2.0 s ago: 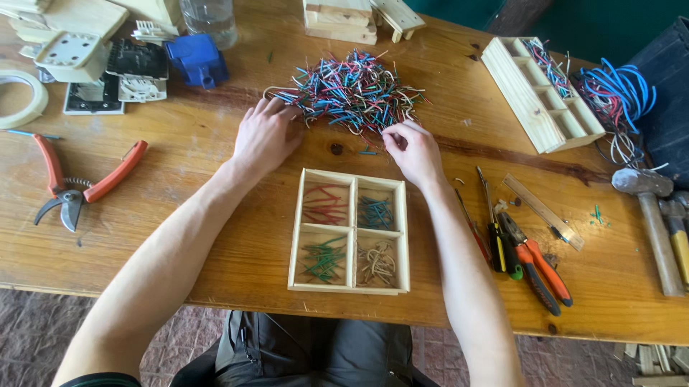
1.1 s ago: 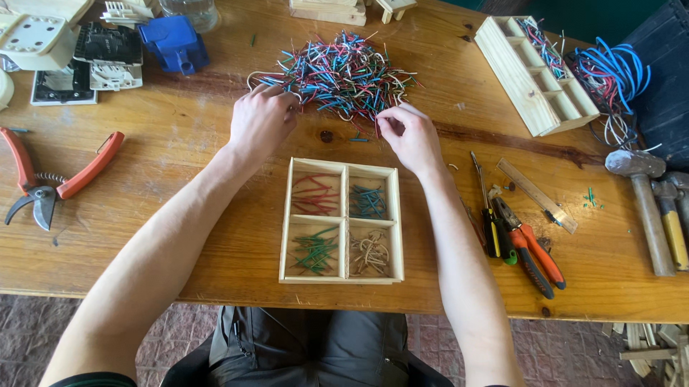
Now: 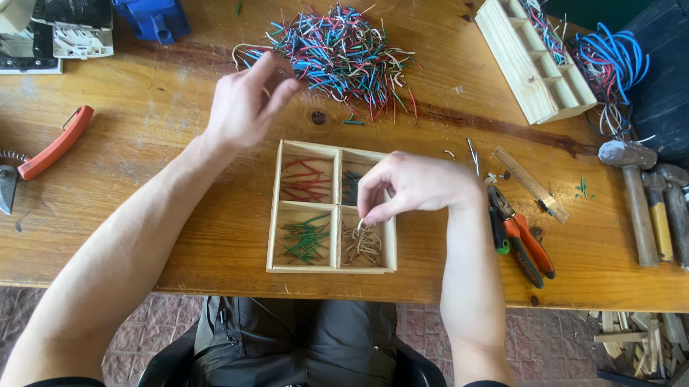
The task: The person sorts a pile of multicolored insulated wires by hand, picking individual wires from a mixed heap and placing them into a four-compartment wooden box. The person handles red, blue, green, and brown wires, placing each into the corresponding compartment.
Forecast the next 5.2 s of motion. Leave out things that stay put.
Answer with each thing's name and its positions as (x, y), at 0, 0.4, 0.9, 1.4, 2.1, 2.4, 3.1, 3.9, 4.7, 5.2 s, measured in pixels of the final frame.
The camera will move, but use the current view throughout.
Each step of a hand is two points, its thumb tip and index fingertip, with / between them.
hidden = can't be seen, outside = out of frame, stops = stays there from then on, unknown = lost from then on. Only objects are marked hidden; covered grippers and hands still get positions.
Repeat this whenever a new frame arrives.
short red wire: hidden hidden hidden hidden (370, 112) (370, 111) (373, 105) (380, 113) (306, 163) hidden
left hand: (299, 83)/(288, 78) (274, 57)/(275, 84) (276, 59)/(276, 86) (277, 61)/(273, 88) (282, 79)/(281, 84) (280, 86)/(281, 84) (281, 90)/(281, 88) stops
right hand: (366, 225)/(365, 222) (378, 115)/(376, 110) (359, 124)/(362, 124) (363, 128)/(366, 128) (382, 112)/(381, 115) (366, 122)/(373, 114) (376, 111)/(375, 111) (378, 122)/(384, 122) (325, 162)/(322, 164) (408, 109)/(415, 111)

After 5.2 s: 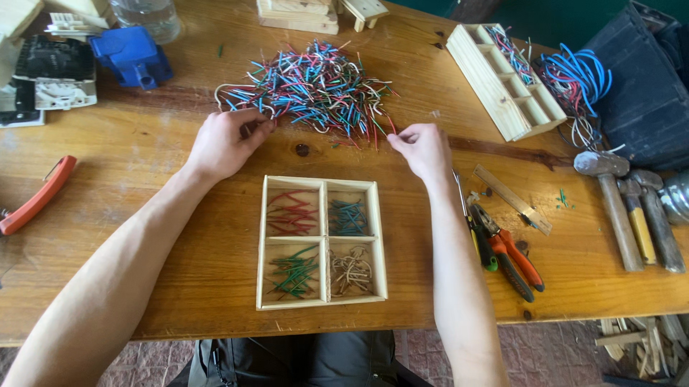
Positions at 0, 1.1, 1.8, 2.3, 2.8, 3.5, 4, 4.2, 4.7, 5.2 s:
short blue wire: hidden hidden (300, 117) (342, 103) hidden hidden hidden hidden hidden hidden
thick light blue wire: hidden hidden hidden hidden hidden hidden (322, 115) (324, 117) (339, 125) (349, 195)
left hand: (267, 129)/(267, 128) (267, 123)/(259, 121) (261, 120)/(251, 125) (262, 123)/(255, 127) (264, 127)/(256, 131) stops
right hand: (390, 138)/(397, 139) (344, 152)/(343, 155) (312, 123)/(302, 111) (341, 113)/(341, 105) (368, 145)/(359, 130) (344, 120)/(342, 116) (324, 122)/(330, 114) (325, 124)/(326, 114) (356, 122)/(352, 118) (356, 187)/(355, 184)

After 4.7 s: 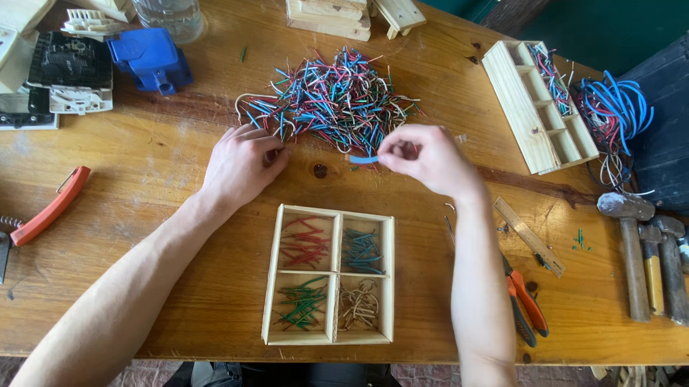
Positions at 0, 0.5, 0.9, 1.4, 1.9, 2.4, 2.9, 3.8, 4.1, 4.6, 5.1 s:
thick light blue wire: (364, 159) (366, 236) (367, 242) hidden hidden hidden hidden hidden hidden hidden hidden
short blue wire: hidden hidden hidden hidden (324, 142) (332, 137) (377, 206) hidden hidden hidden hidden
left hand: (287, 152)/(279, 153) (288, 153)/(280, 153) (289, 153)/(281, 153) (291, 160)/(288, 134) (291, 159)/(286, 142) (292, 164)/(288, 144) (291, 161)/(288, 149) (291, 159)/(287, 145) (293, 161)/(287, 149) (287, 159)/(286, 133) (282, 153)/(275, 129)
right hand: (382, 160)/(379, 155) (375, 232)/(374, 228) (369, 179)/(363, 172) (336, 159)/(324, 134) (330, 150)/(325, 139) (343, 142)/(340, 134) (386, 212)/(378, 210) (374, 153)/(375, 147) (375, 154)/(375, 152) (335, 238)/(338, 242) (318, 284)/(328, 287)

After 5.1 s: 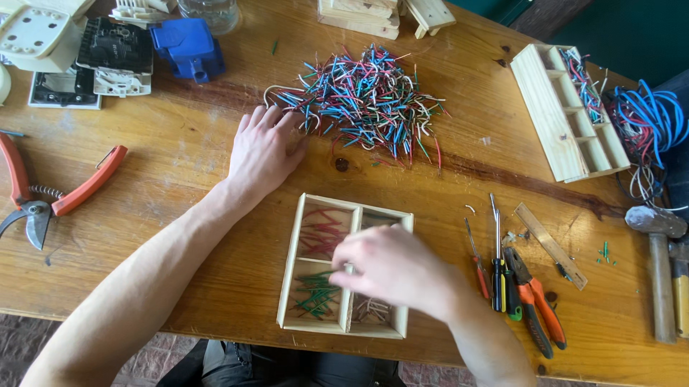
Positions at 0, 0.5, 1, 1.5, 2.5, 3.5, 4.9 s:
left hand: (306, 143)/(300, 120) (306, 146)/(298, 139) (297, 142)/(295, 132) (327, 154)/(321, 146) (303, 130)/(297, 127) (297, 128)/(289, 127) (337, 163)/(332, 161)
right hand: (335, 270)/(344, 274) (372, 173)/(370, 167) (366, 172)/(365, 150) (347, 168)/(344, 155) (360, 194)/(354, 190) (391, 165)/(387, 157) (367, 194)/(362, 190)

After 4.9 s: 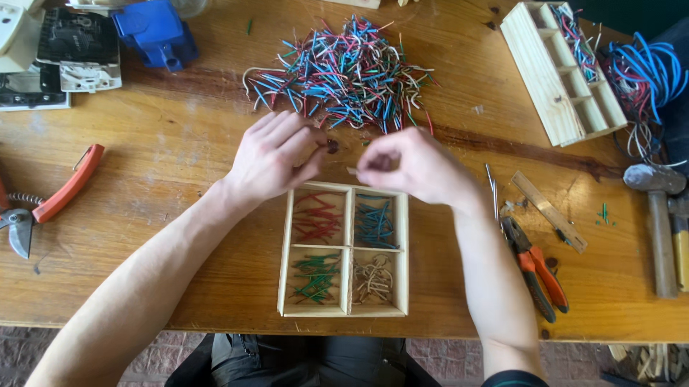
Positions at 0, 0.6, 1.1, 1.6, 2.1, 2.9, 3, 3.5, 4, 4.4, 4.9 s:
short blue wire: hidden hidden (343, 130) (381, 165) hidden hidden hidden hidden hidden hidden hidden
left hand: (326, 146)/(321, 144) (297, 141)/(303, 120) (306, 140)/(308, 128) (308, 142)/(306, 128) (311, 142)/(312, 129) (319, 138)/(311, 136) (318, 136)/(310, 134) (310, 117)/(315, 113) (275, 114)/(287, 96) (278, 116)/(281, 97) (277, 114)/(270, 89)
right hand: (360, 176)/(355, 172) (398, 135)/(391, 97) (351, 137)/(342, 127) (387, 170)/(383, 171) (385, 143)/(377, 145) (342, 146)/(341, 137) (346, 140)/(347, 134) (354, 136)/(354, 133) (351, 185)/(343, 178) (388, 160)/(380, 145) (394, 155)/(386, 139)

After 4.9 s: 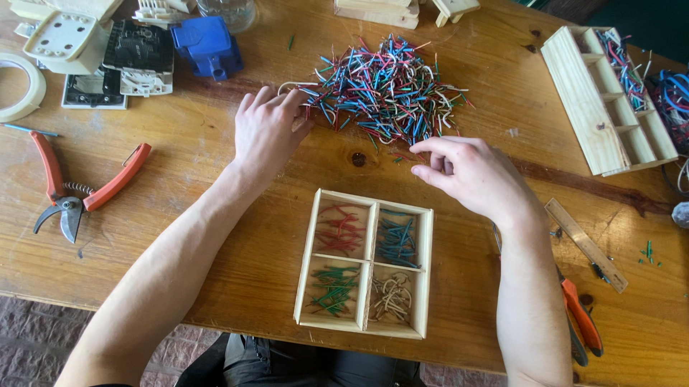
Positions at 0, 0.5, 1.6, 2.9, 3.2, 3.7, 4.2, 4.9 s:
short red wire: hidden hidden hidden (358, 154) (363, 178) hidden hidden hidden
left hand: (306, 123)/(302, 99) (293, 113)/(293, 73) (302, 103)/(295, 122) (353, 150)/(346, 145) (342, 139)/(339, 136) (332, 142)/(330, 125) (329, 144)/(323, 131) (347, 154)/(334, 158)
right hand: (419, 169)/(412, 153) (420, 164)/(412, 150) (358, 205)/(354, 203) (371, 167)/(369, 157) (375, 181)/(371, 179) (395, 182)/(389, 173) (399, 180)/(394, 167) (377, 157)/(375, 152)

